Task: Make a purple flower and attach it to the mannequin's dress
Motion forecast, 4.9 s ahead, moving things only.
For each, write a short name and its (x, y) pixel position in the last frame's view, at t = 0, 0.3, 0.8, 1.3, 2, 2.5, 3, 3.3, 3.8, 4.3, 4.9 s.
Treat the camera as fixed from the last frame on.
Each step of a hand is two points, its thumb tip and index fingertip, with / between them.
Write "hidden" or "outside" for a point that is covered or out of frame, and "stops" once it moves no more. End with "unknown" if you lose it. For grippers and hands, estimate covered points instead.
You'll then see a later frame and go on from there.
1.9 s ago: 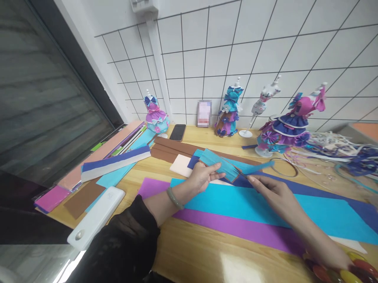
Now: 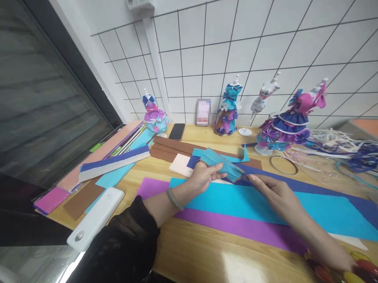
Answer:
left hand: (224, 166)/(223, 166) (224, 165)/(223, 164) (224, 166)/(223, 164) (225, 168)/(224, 166) (228, 169)/(226, 167) (228, 169)/(226, 166) (230, 170)/(228, 169) (229, 169)/(225, 170) (232, 172)/(225, 176) (232, 171)/(228, 172) (234, 173)/(230, 173)

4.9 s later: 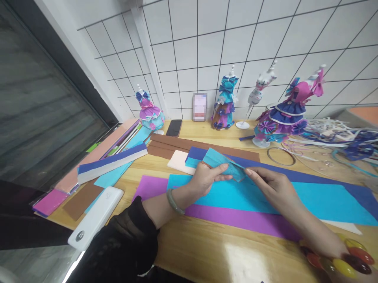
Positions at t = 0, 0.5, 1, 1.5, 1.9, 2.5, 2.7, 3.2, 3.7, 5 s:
folded teal and brown paper stack: (224, 164) (225, 165) (225, 166) (227, 167) (226, 166) (226, 167) (226, 168) (227, 168) (230, 171) (220, 164)
small black thread snips: (241, 167) (241, 168) (240, 167) (240, 167) (240, 168) (240, 168) (240, 168) (240, 167) (259, 159) (237, 171)
left hand: (231, 167)/(228, 166) (231, 167)/(229, 168) (230, 166)/(229, 167) (233, 168)/(230, 168) (233, 168)/(230, 167) (232, 168)/(231, 168) (232, 168)/(231, 167) (232, 168)/(230, 170) (232, 170)/(230, 170) (224, 160)/(221, 161)
right hand: (247, 174)/(241, 174) (247, 174)/(241, 174) (247, 174)/(241, 174) (247, 174)/(241, 174) (246, 174)/(241, 174) (246, 175)/(241, 174) (246, 174)/(242, 174) (246, 174)/(241, 174) (256, 165)/(250, 166) (242, 177)/(239, 180)

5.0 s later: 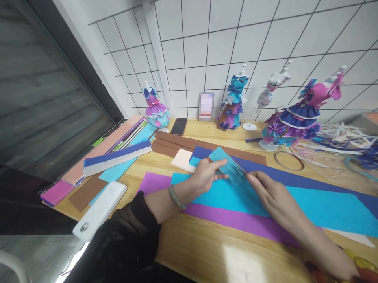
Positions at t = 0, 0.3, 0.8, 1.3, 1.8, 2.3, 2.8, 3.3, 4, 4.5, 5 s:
folded teal and brown paper stack: (226, 165) (227, 165) (229, 166) (235, 173) (239, 177) (240, 178) (241, 178) (244, 179) (245, 182) (245, 184) (246, 186)
left hand: (230, 161)/(226, 162) (230, 160)/(228, 160) (232, 161)/(230, 161) (236, 166)/(236, 169) (241, 170)/(241, 173) (242, 171)/(241, 175) (244, 171)/(242, 176) (246, 174)/(246, 175) (246, 175)/(248, 177) (246, 176)/(250, 174) (249, 178)/(252, 177)

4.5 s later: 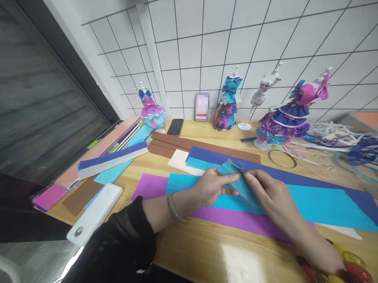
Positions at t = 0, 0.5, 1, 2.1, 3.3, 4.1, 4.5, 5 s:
folded teal and brown paper stack: (239, 182) (241, 185) (242, 187) (242, 188) (231, 177) (230, 177) (231, 177) (234, 173)
small black thread snips: (241, 171) (241, 171) (241, 172) (241, 171) (267, 163) stops
left hand: (240, 175)/(244, 173) (243, 177)/(246, 175) (244, 179)/(248, 177) (245, 181)/(248, 179) (235, 170)/(234, 169) (227, 161)/(229, 166) (218, 152)/(228, 161) (204, 141)/(215, 148)
right hand: (246, 177)/(244, 181) (246, 178)/(244, 182) (246, 178)/(244, 182) (246, 178)/(244, 184) (236, 186)/(234, 166) (236, 186)/(229, 175) (236, 186)/(236, 190) (238, 182)/(238, 185)

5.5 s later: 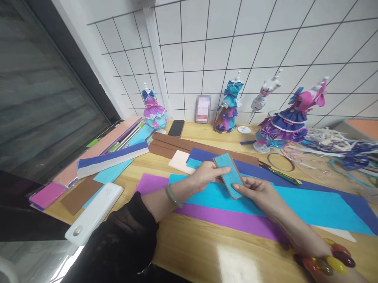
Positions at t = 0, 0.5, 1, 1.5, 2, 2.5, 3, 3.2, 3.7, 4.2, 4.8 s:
folded teal and brown paper stack: (230, 176) (228, 175) (227, 176) (226, 177) (225, 177) (224, 176) (223, 176) (223, 177) (226, 170) (220, 159) (219, 159)
left hand: (233, 169)/(235, 170) (230, 166)/(231, 170) (231, 167)/(230, 167) (233, 167)/(229, 168) (229, 164)/(228, 165) (227, 162)/(226, 165) (225, 161)/(225, 165) (225, 160)/(224, 163) (221, 158)/(216, 161) (212, 157)/(204, 158) (212, 158)/(203, 159)
right hand: (234, 186)/(230, 187) (233, 187)/(231, 191) (230, 189)/(226, 188) (229, 190)/(226, 193) (228, 193)/(225, 190) (230, 189)/(224, 191) (230, 188)/(225, 191) (229, 189)/(224, 190) (239, 176)/(240, 180) (231, 160)/(234, 162) (230, 159)/(228, 150)

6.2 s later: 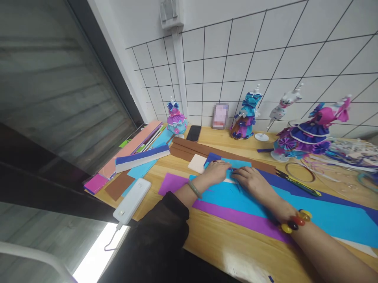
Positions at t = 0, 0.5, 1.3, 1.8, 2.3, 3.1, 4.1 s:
folded teal and brown paper stack: (236, 165) (236, 165) (236, 165) (236, 165) (236, 165) (237, 165) (211, 158)
thin teal paper sliver: (231, 175) (332, 177) hidden hidden hidden hidden hidden
left hand: (225, 172)/(234, 167) (225, 172)/(232, 168) (226, 171)/(232, 169) (227, 173)/(232, 169) (226, 173)/(230, 167) (227, 173)/(230, 167) (215, 165)/(209, 165)
right hand: (237, 181)/(231, 178) (336, 169)/(336, 165) (241, 177)/(237, 167) (234, 179)/(234, 167) (234, 179)/(235, 167) (253, 177)/(246, 168) (250, 183)/(244, 178)

